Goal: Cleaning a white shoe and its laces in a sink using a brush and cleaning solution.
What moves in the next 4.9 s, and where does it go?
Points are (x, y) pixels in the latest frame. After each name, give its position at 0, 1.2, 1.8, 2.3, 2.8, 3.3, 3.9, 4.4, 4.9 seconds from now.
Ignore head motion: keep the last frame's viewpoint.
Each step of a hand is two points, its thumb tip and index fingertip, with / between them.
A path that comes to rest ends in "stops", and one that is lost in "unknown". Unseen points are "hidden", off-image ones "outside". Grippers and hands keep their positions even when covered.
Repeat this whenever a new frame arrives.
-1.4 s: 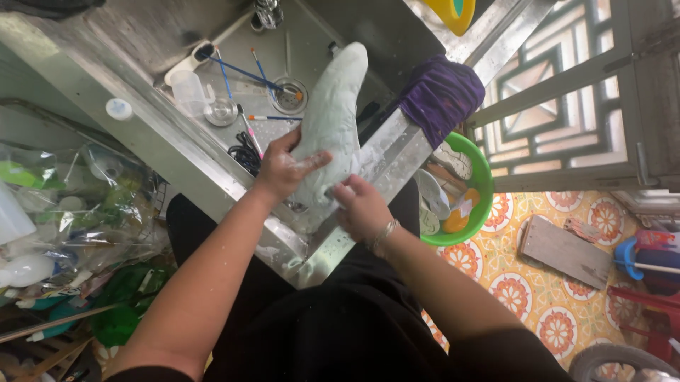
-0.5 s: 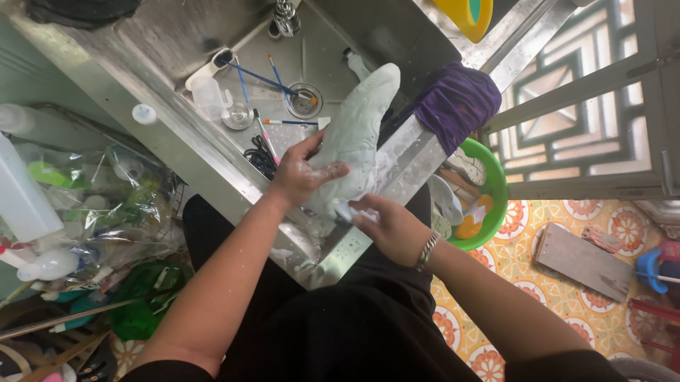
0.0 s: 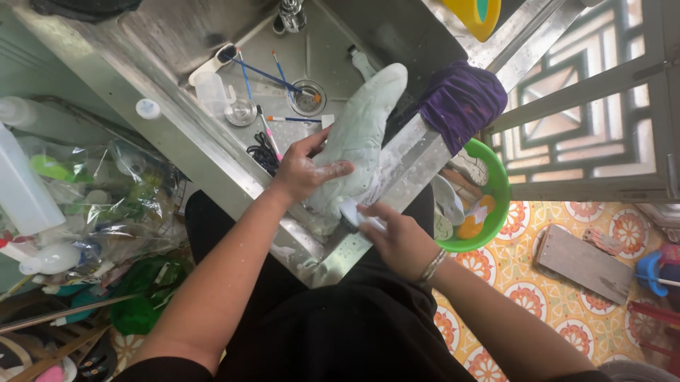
white sneaker: (357, 143) (357, 149) (355, 149) (356, 156) (352, 149) (352, 148) (336, 136) (316, 171) (243, 228)
white scrub brush: (358, 218) (349, 214) (347, 208) (344, 213) (347, 208) (352, 206) (411, 204) (360, 149) (303, 132)
left hand: (350, 168)/(341, 124) (351, 166)/(346, 134) (349, 166)/(346, 143) (349, 172)/(344, 140) (347, 167)/(344, 144) (345, 165)/(342, 141) (312, 144)/(333, 147) (306, 196)/(262, 157) (262, 259)/(270, 248)
right hand: (363, 228)/(361, 210) (352, 213)/(349, 207) (346, 208)/(349, 195) (349, 208)/(342, 203) (345, 207)/(344, 204) (346, 203)/(351, 192) (418, 220)/(406, 210) (360, 203)/(352, 156) (315, 145)/(309, 128)

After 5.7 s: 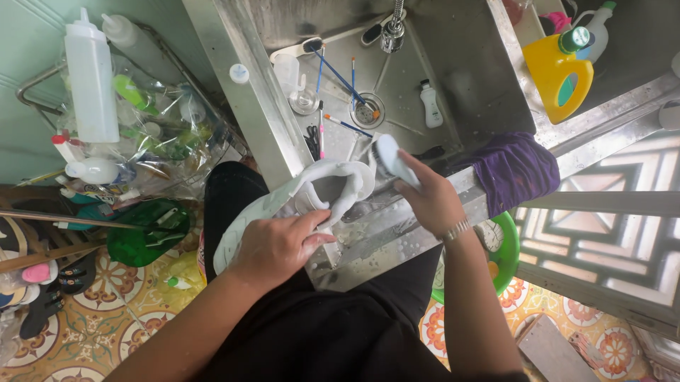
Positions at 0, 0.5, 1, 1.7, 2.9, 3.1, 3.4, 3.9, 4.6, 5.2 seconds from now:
white sneaker: (289, 209) (325, 213) (333, 209) (334, 205) (357, 205) (358, 206) (360, 203) (360, 200) stops
white scrub brush: (394, 162) (390, 237) (407, 231) (400, 244) (365, 238) (363, 239) (365, 235) (395, 217) (366, 242) (367, 240)
left hand: (329, 239)/(325, 215) (363, 243)/(362, 243) (376, 235)/(369, 238) (376, 234)/(371, 240) (343, 204)/(349, 169) stops
right hand: (397, 188)/(402, 152) (395, 256)/(403, 236) (414, 248)/(420, 229) (411, 260)/(417, 240) (391, 260)/(376, 249) (385, 260)/(380, 239) (385, 257)/(384, 234) (404, 233)/(410, 217) (378, 261)/(381, 243) (380, 262)/(384, 240)

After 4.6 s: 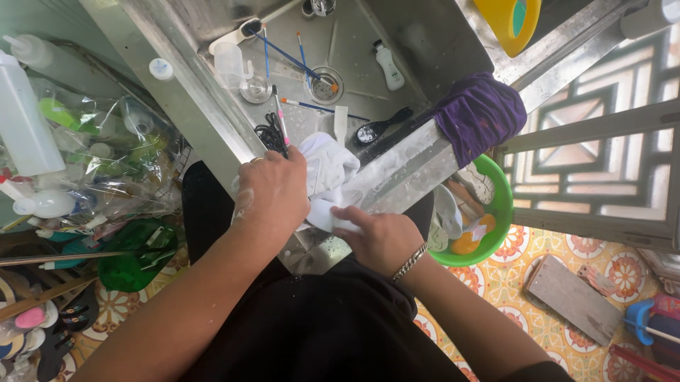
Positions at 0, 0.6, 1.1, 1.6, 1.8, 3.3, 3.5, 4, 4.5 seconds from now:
white sneaker: (317, 175) (316, 174) (283, 164) (314, 78) (330, 67) (315, 29) (326, 36) (328, 47) (328, 47)
white scrub brush: (330, 219) (331, 217) (404, 132) (354, 48) hidden (331, 124) stops
clear measuring jug: hidden hidden outside outside outside outside outside outside (269, 31)
long blue paintbrush: (294, 59) (294, 59) (294, 59) (294, 59) (294, 59) (294, 59) (294, 59) (264, 64) (396, 15)
left hand: (291, 193)/(285, 153) (290, 190)/(285, 152) (276, 161)/(261, 144) (306, 74)/(297, 65) (329, 56)/(312, 48) outside outside outside (266, 31)/(246, 44)
right hand: (337, 235)/(337, 217) (339, 236)/(339, 213) (400, 151)/(405, 129) (346, 49)/(344, 52) (334, 57)/(335, 60) (304, 43)/(306, 48) (297, 47)/(293, 39) (268, 55)/(276, 60) outside

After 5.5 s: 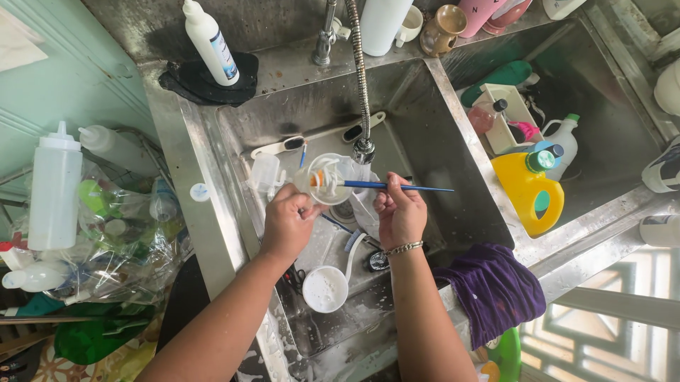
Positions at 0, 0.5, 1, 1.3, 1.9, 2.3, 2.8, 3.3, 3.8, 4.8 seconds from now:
clear measuring jug: (328, 180) (307, 175) (310, 170) (312, 169) (304, 163) (296, 160) (291, 159) (300, 154) (291, 154) (282, 162)
long blue paintbrush: (380, 186) (435, 182) (417, 193) (420, 196) (371, 191) (403, 176) (473, 190) (406, 193) (375, 194) (481, 193)
white shoelaces: (330, 178) (381, 173) (344, 195) (347, 190) (330, 168) (352, 148) (418, 166) (343, 204) (318, 174) (422, 178)
left hand: (322, 206)/(301, 218) (305, 203)/(295, 201) (309, 198)/(299, 199) (313, 199)/(299, 201) (309, 194)/(290, 204) (304, 190)/(288, 198) (299, 183)/(288, 188) (308, 184)/(291, 193) (302, 182)/(288, 196) (292, 185)/(283, 191)
right hand: (396, 178)/(390, 176) (461, 178)/(454, 175) (402, 187)/(404, 184) (405, 187)/(407, 184) (380, 189)/(376, 187) (418, 178)/(417, 176) (501, 197)/(497, 194) (394, 186)/(395, 185) (382, 188)/(382, 188) (515, 206)/(504, 198)

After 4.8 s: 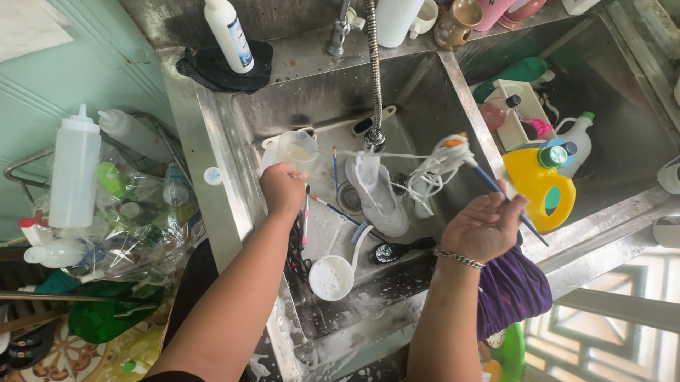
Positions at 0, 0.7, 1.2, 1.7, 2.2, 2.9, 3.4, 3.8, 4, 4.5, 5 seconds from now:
white sneaker: (377, 196) (377, 196) (377, 196) (377, 196) (377, 196) (383, 202) (385, 205) (375, 196) (381, 189) (373, 197) (400, 198)
clear measuring jug: (296, 152) (309, 102) (313, 35) (338, 44) stops
long blue paintbrush: (494, 188) (506, 194) (424, 194) (420, 199) (417, 174) stops
white shoelaces: (436, 170) (437, 174) (368, 204) (348, 207) stops
flexible metal faucet sprayer: (375, 139) (375, 139) (375, 139) (386, 148) (379, 152) (385, 152) (378, 153) (377, 153) (378, 152) (380, 154) (389, 153)
left hand: (305, 175)/(297, 181) (315, 135)/(298, 151) (320, 60)/(303, 73) (394, 152)/(384, 128) (386, 158)/(386, 145) (396, 158)/(396, 146) (387, 155)/(387, 144) (387, 157)/(386, 145) (388, 156)/(386, 144) (383, 155)/(387, 144) (372, 207)/(382, 186)
right hand: (528, 201)/(517, 193) (537, 198)/(532, 192) (433, 184)/(432, 187) (410, 199)/(413, 194) (376, 197)/(379, 188) (380, 126)/(368, 133) (388, 198)/(385, 199) (357, 208)/(366, 198) (371, 196)/(373, 192) (360, 209)/(374, 207) (390, 230)/(384, 220)

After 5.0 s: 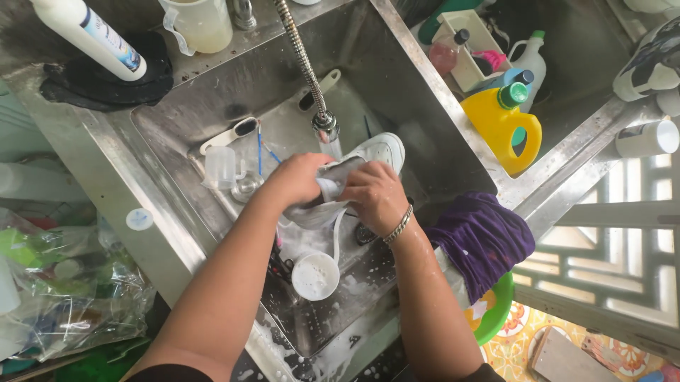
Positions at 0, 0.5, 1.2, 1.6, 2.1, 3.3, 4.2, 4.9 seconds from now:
white sneaker: (345, 180) (332, 179) (326, 159) (332, 161) (331, 162) (359, 139) (390, 134) (402, 144)
left hand: (327, 189)/(332, 162) (308, 180)/(308, 176) (324, 159)/(322, 148) (314, 169)/(302, 146) (315, 151)/(311, 154) (318, 166)/(324, 155) (338, 169)/(337, 167) (367, 159)/(380, 147)
right hand: (351, 209)/(342, 201) (332, 162)/(329, 177) (332, 164)/(339, 151) (326, 162)/(330, 162) (336, 166)/(342, 154) (363, 145)/(371, 139) (386, 138)/(409, 138) (398, 147)/(442, 135)

